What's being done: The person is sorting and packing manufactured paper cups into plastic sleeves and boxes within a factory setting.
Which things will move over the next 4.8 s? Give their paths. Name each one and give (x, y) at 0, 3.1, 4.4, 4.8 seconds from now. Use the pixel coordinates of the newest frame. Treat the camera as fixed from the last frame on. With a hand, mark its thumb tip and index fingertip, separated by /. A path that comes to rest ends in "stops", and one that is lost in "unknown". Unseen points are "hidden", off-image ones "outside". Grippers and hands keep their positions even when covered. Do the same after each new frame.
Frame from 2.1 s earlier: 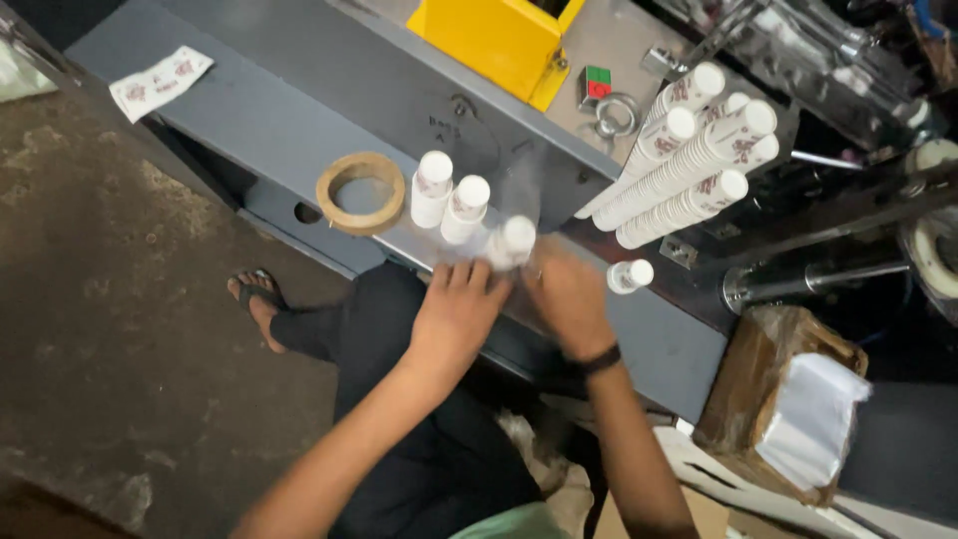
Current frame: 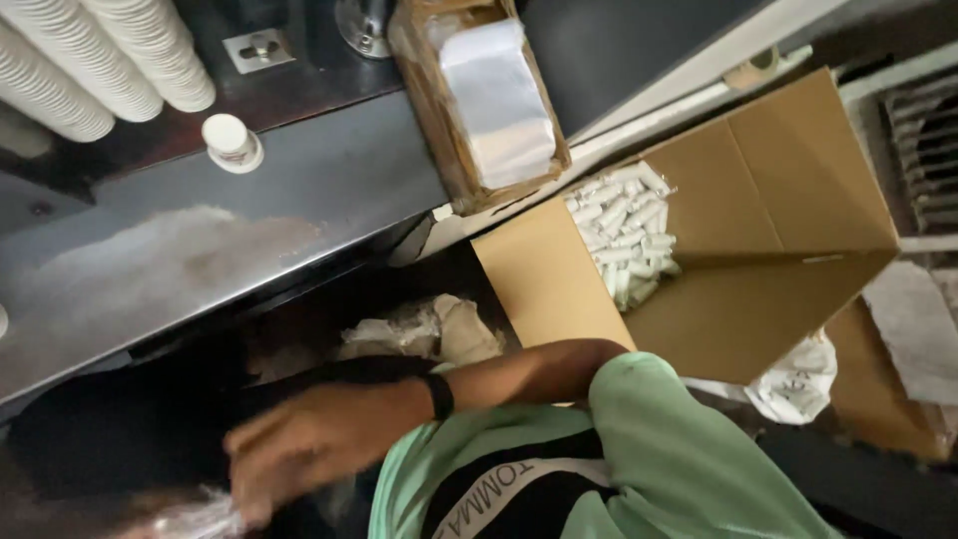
tall paper cup stack: (157, 52) (157, 52) (157, 52) (159, 23)
small stack of a few paper cups: (232, 144) (232, 144) outside hidden
left hand: (259, 489)/(260, 469) (244, 461)/(217, 434) (51, 328)/outside (49, 331)/outside

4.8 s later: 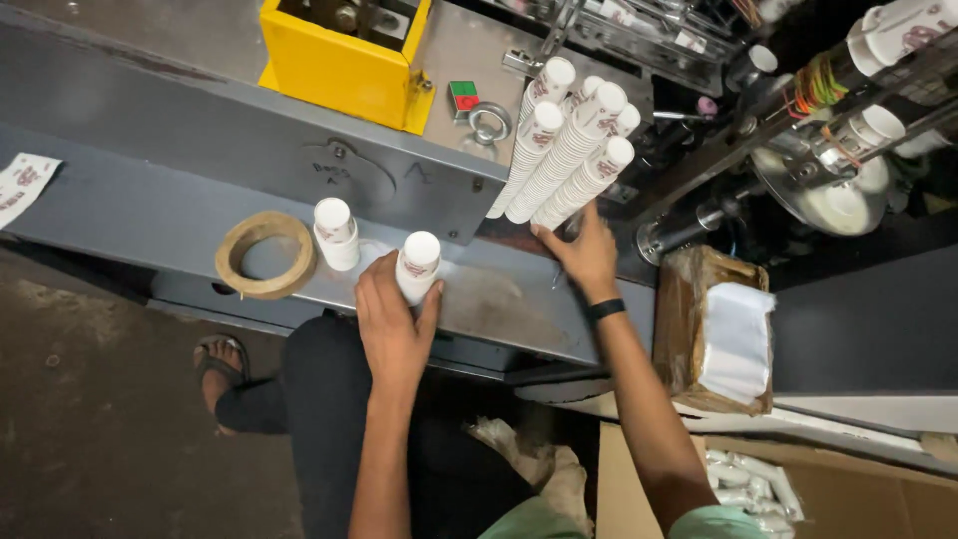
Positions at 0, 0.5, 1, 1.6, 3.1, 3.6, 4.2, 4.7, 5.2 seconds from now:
short paper cup stack: (418, 266) (409, 268) (384, 277) (355, 244) stops
short paper cup stack: hidden hidden hidden hidden (397, 309) (405, 301) (427, 293) (427, 293) (432, 272)
tall paper cup stack: (584, 184) (636, 269) (455, 208) (472, 205) hidden hidden hidden hidden hidden
small stack of a few paper cups: hidden hidden hidden hidden (488, 279) (529, 262) (530, 246) stops
clear plastic sleeve: hidden hidden hidden hidden hidden hidden (438, 400) (400, 385) (459, 289)
left hand: (440, 285)/(397, 253) (418, 292)/(373, 263) (404, 295)/(352, 282) (411, 298)/(347, 294) (458, 318)/(413, 300) (457, 319)/(415, 300) (401, 429)/(404, 442) (429, 439)/(430, 441) (435, 321)/(446, 287)
right hand: (538, 228)/(580, 189) (498, 280)/(531, 231) (386, 282)/(384, 228) (426, 278)/(434, 215) (445, 317)/(445, 267) (511, 285)/(537, 255) (477, 395)/(494, 379) (461, 452)/(456, 446) (478, 263)/(475, 248)

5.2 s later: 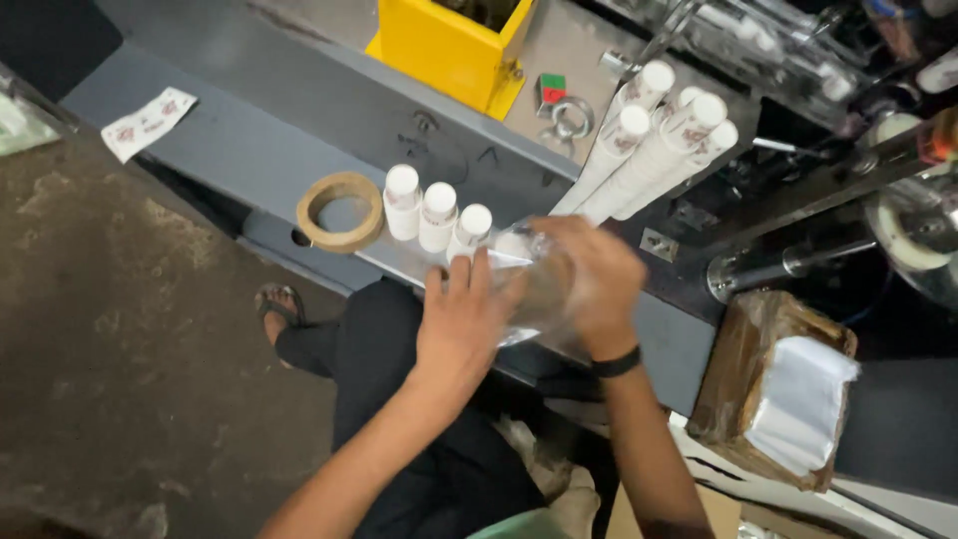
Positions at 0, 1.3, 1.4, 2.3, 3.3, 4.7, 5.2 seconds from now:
clear plastic sleeve: hidden (835, 407) (833, 405) (791, 426) (777, 469) (409, 478) (437, 469)
right hand: (549, 264)/(548, 249) (845, 414)/(863, 401) (839, 416)/(851, 416) (813, 436)/(867, 425) (763, 458)/(790, 428) (413, 514)/(397, 422) (410, 504)/(414, 448)

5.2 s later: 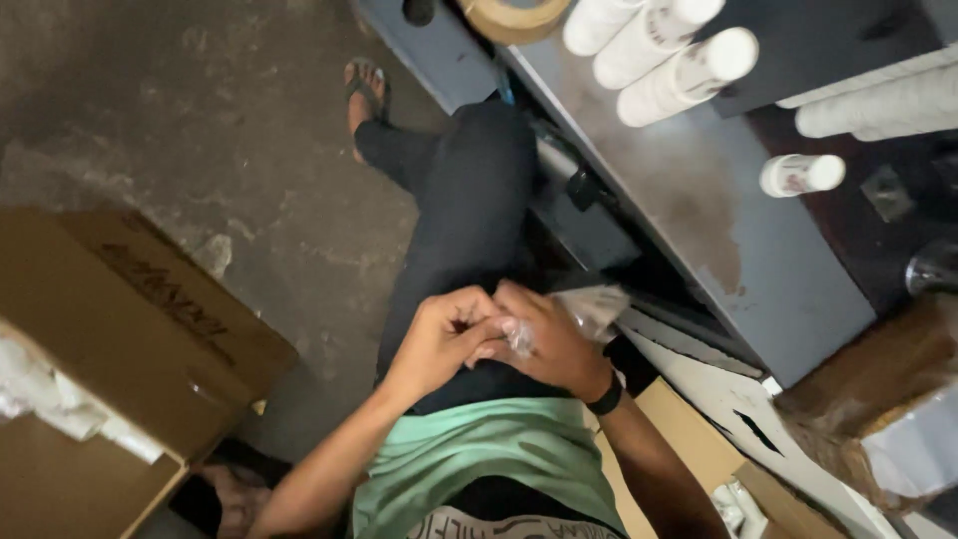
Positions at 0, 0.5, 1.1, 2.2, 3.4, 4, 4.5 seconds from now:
short paper cup stack: (651, 39) (651, 39) (651, 39) (651, 39) (651, 39) (651, 39) (642, 140)
short paper cup stack: (686, 78) (686, 78) (686, 78) (568, 361) hidden hidden hidden
clear plastic sleeve: (516, 332) (479, 275) (584, 190) (578, 360) hidden hidden hidden
clear plastic sleeve: hidden hidden hidden hidden (553, 280) (580, 281) (672, 115)
bunch of clear plastic sleeves: (587, 311) (551, 380) (740, 262) (720, 329) (605, 343) (685, 327) (754, 264)
left hand: (496, 317)/(497, 323) (521, 357)/(501, 351) (565, 257)/(565, 242) (590, 346)/(607, 299) (555, 396)/(546, 393) (559, 271)/(556, 260) (579, 197)/(608, 171)
right hand: (481, 355)/(499, 305) (519, 354)/(537, 337) (624, 265)/(605, 246) (601, 364)/(625, 324) (601, 379)/(596, 372) (596, 296)/(583, 283) (658, 195)/(658, 171)

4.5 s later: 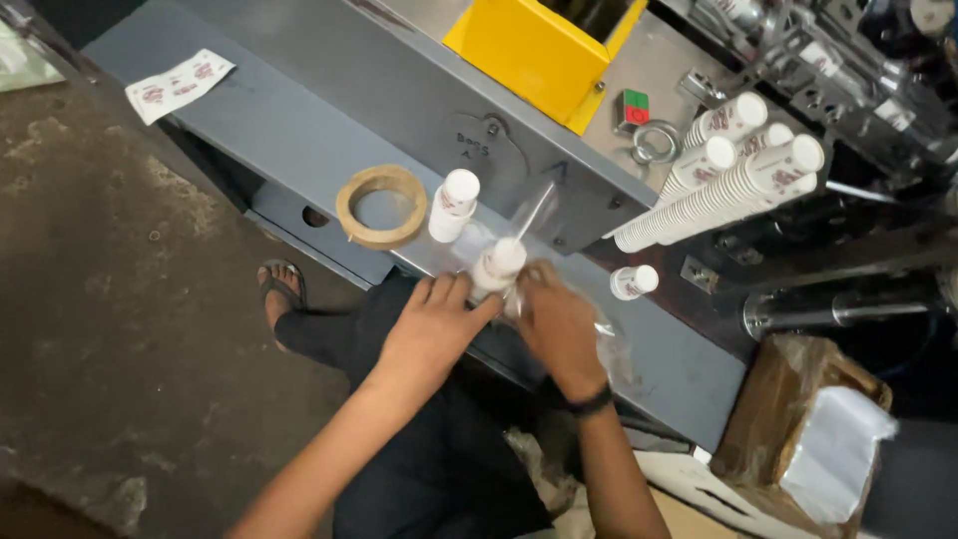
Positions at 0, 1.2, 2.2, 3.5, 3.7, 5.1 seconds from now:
short paper cup stack: hidden outside (607, 315) (540, 290) (528, 270) (473, 259)
tall paper cup stack: (721, 193) (721, 193) (721, 193) (721, 193) (721, 193) (700, 264)
bunch of clear plastic sleeves: (606, 344) outside outside (554, 371) (532, 353) (699, 351)
right hand: (522, 306)/(516, 288) outside (709, 406)/(761, 333) (536, 325)/(542, 275) (496, 300)/(517, 261) (718, 244)/(767, 198)

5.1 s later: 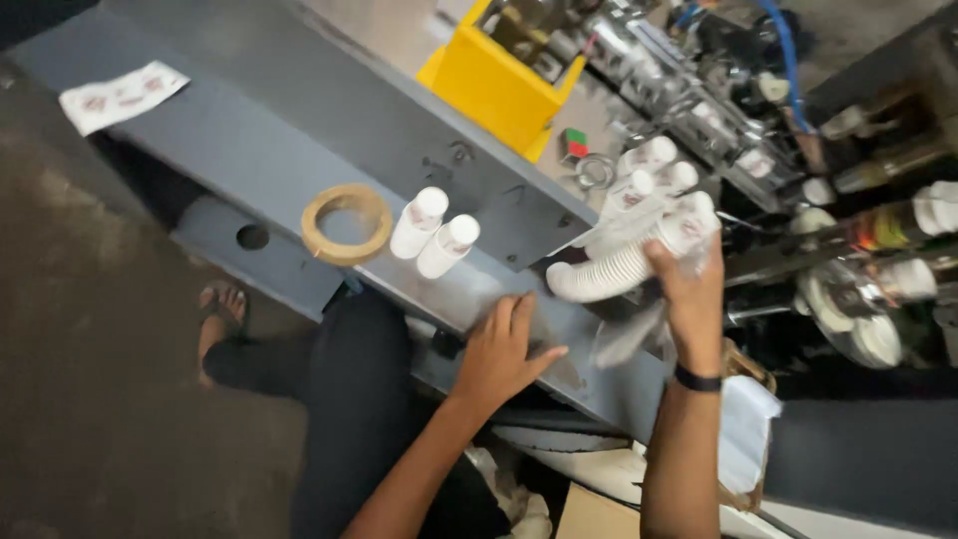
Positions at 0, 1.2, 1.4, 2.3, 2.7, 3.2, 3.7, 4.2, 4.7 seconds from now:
tall paper cup stack: (629, 264) (595, 293) hidden hidden hidden hidden hidden hidden hidden
tall paper cup stack: (621, 201) (621, 201) (621, 201) (610, 266) (555, 294) (546, 287) (558, 293) (515, 318) (540, 313)
short paper cup stack: hidden hidden (521, 322) (475, 318) (476, 313) (478, 305) (483, 303) (475, 304) (475, 304)
bunch of clear plastic sleeves: (629, 335) (517, 386) (521, 379) (543, 349) (491, 383) (486, 388) (484, 380) (508, 403) (506, 413)
left hand: (556, 344)/(529, 300) (512, 334)/(470, 296) (513, 343)/(488, 303) (487, 334)/(449, 303) (469, 339)/(434, 311) (463, 339)/(425, 311) (468, 337)/(432, 308) (495, 355)/(468, 328) (489, 369)/(473, 341)
right hand: (645, 246)/(679, 212) (532, 320)/(552, 279) (514, 339)/(547, 285) (541, 288)/(566, 272) (483, 330)/(509, 271) (473, 328)/(507, 268) (485, 322)/(531, 262) (518, 336)/(572, 271) (493, 359)/(513, 322)

